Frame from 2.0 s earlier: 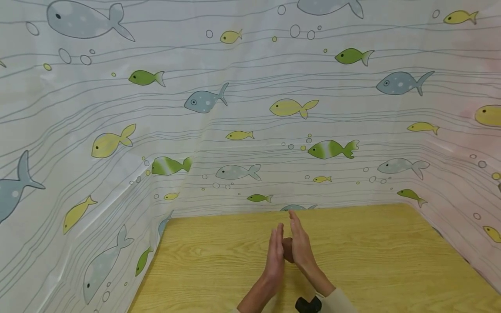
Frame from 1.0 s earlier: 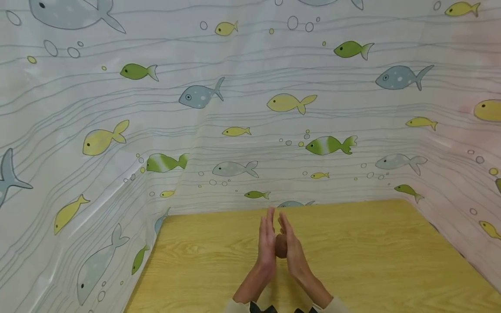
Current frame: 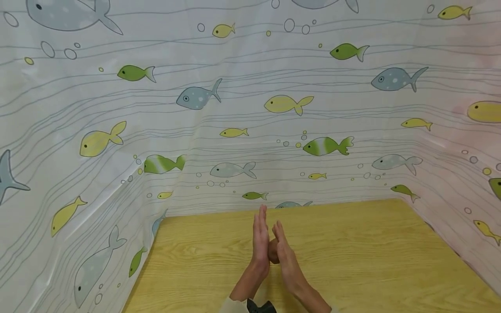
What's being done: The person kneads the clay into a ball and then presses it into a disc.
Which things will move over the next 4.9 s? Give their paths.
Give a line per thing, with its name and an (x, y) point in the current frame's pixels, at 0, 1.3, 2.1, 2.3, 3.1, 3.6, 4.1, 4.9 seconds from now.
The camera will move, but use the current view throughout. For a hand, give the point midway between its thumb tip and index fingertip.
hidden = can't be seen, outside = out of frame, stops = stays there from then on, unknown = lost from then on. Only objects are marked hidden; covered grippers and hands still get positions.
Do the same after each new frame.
right hand: (275, 233) (263, 239) (267, 239) (268, 239) (271, 235) (272, 231) (273, 228) (277, 222)

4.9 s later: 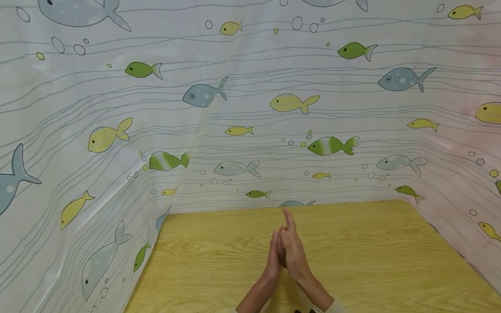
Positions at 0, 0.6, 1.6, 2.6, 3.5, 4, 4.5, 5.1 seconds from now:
brown clay ball: (283, 257) (287, 256) (290, 254) (286, 255) (277, 252) (276, 252) (274, 254) (270, 255)
left hand: (278, 231) (278, 231) (272, 229) (267, 226) (267, 231) (255, 213) (255, 216) (250, 210)
right hand: (282, 221) (287, 217) (290, 217) (287, 224) (276, 229) (273, 232) (271, 235) (270, 239)

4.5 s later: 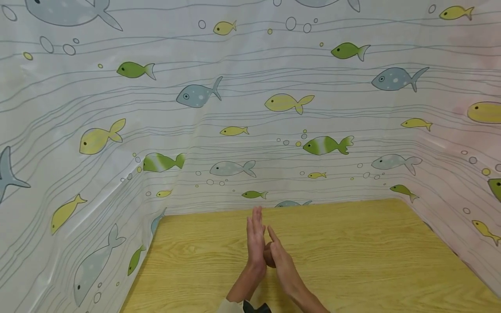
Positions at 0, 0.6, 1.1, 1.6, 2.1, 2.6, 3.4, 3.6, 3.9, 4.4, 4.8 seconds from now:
right hand: (267, 236) (266, 240) (269, 243) (269, 242) (268, 243) (269, 238) (273, 226) (272, 223) (272, 221) (272, 217) (274, 215)

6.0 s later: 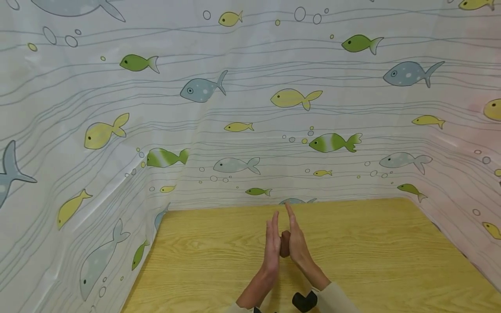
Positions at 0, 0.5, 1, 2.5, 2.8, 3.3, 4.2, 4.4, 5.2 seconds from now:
brown clay ball: (285, 244) (283, 244) (281, 241) (272, 245) (272, 246) (271, 247) (273, 249) stops
left hand: (269, 217) (268, 214) (266, 208) (255, 203) (255, 203) (258, 206) (263, 214) (262, 215) (267, 218)
right hand: (286, 212) (282, 215) (280, 220) (269, 231) (270, 232) (273, 232) (272, 229) (273, 227) (272, 215)

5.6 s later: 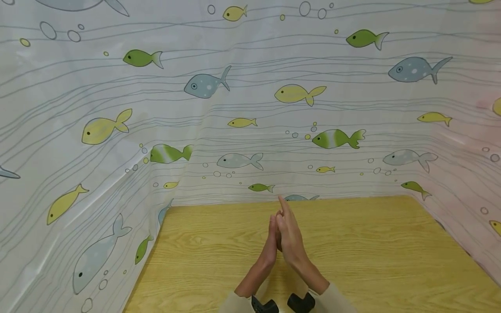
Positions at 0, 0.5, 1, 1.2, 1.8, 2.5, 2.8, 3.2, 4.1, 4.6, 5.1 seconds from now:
brown clay ball: (279, 242) (281, 241) (284, 242) (283, 245) (281, 251) (289, 254) hidden hidden hidden hidden hidden
left hand: (272, 215) (271, 217) (270, 215) (269, 215) (267, 216) (270, 224) (271, 235) (273, 244) (268, 243) unknown
right hand: (276, 208) (278, 206) (280, 210) (281, 214) (278, 226) (282, 231) (294, 234) (298, 237) (296, 231) (293, 229) (291, 229)

